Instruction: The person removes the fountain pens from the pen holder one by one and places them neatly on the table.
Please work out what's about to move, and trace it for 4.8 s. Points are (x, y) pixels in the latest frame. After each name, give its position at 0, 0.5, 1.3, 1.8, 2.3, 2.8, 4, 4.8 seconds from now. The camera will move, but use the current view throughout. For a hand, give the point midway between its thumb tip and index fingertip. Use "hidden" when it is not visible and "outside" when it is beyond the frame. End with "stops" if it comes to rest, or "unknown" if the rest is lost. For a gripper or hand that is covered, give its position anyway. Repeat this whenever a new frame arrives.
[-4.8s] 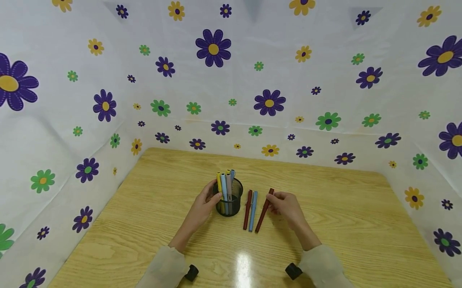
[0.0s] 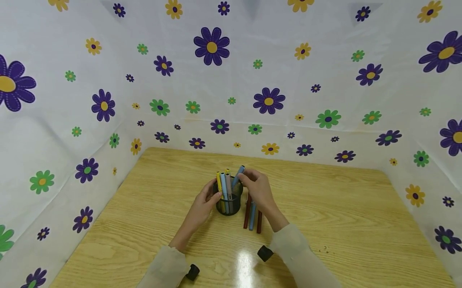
light blue fountain pen: (236, 180) (243, 177) (262, 172) (280, 176) (297, 183) (297, 188) (278, 206) (273, 210)
right hand: (240, 172) (250, 169) (270, 163) (287, 165) (303, 170) (300, 177) (283, 191) (277, 194)

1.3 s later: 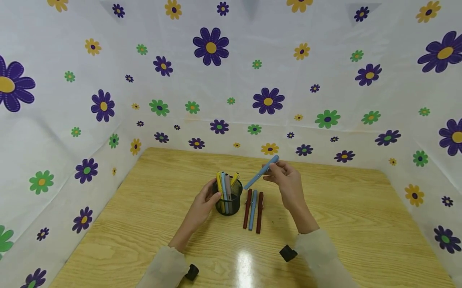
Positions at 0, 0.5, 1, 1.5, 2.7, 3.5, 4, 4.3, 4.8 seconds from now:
light blue fountain pen: (261, 172) (280, 176) (296, 183) (296, 188) (277, 206) (272, 210) (269, 212) stops
right hand: (269, 163) (286, 165) (302, 170) (300, 177) (282, 191) (276, 194) (272, 196) stops

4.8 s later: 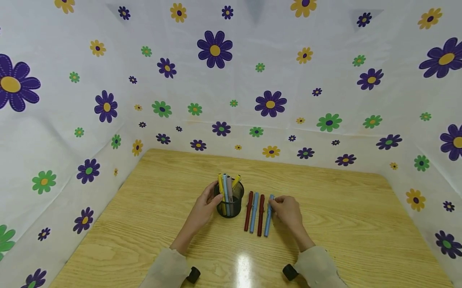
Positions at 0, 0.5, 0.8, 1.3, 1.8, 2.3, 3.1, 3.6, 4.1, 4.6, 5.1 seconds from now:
yellow fountain pen: (235, 183) (235, 183) (235, 183) (235, 183) (235, 183) (235, 183) (235, 185) (245, 180) (261, 173) (282, 174) (297, 184)
right hand: (272, 200) (271, 201) (272, 200) (263, 189) (251, 181) (241, 178) (238, 177) (253, 168) (272, 163) (291, 164) (304, 171)

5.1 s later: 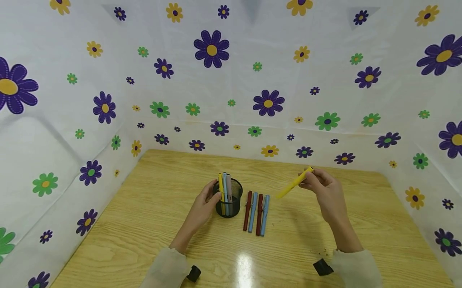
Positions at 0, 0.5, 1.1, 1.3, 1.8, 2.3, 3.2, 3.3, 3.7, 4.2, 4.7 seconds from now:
yellow fountain pen: (295, 183) (298, 188) (295, 196) (292, 199) (285, 208) (280, 212) (274, 216) (272, 217) (270, 217) (270, 217) (274, 217)
right hand: (302, 171) (304, 175) (300, 180) (297, 183) (290, 189) (285, 194) (278, 197) stops

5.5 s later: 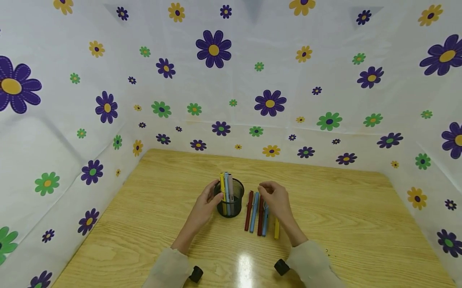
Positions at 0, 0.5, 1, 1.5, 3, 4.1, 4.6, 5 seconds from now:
pale pinkish-gray fountain pen: (231, 190) (231, 190) (231, 190) (231, 190) (263, 176) (309, 192) (303, 207) (301, 212)
right hand: (259, 185) (244, 180) (233, 177) (230, 179) (273, 164) (316, 175) (309, 186) (306, 190)

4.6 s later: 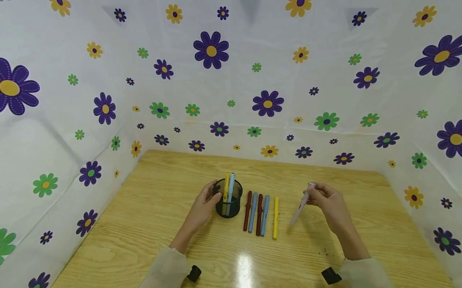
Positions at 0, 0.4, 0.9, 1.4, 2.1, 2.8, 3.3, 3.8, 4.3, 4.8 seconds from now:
pale pinkish-gray fountain pen: (301, 206) (300, 211) (294, 215) (290, 217) (287, 218) stops
right hand: (307, 185) (304, 190) (298, 194) (292, 195) (289, 198) (285, 200) (285, 200) (287, 196) (279, 187) (259, 181)

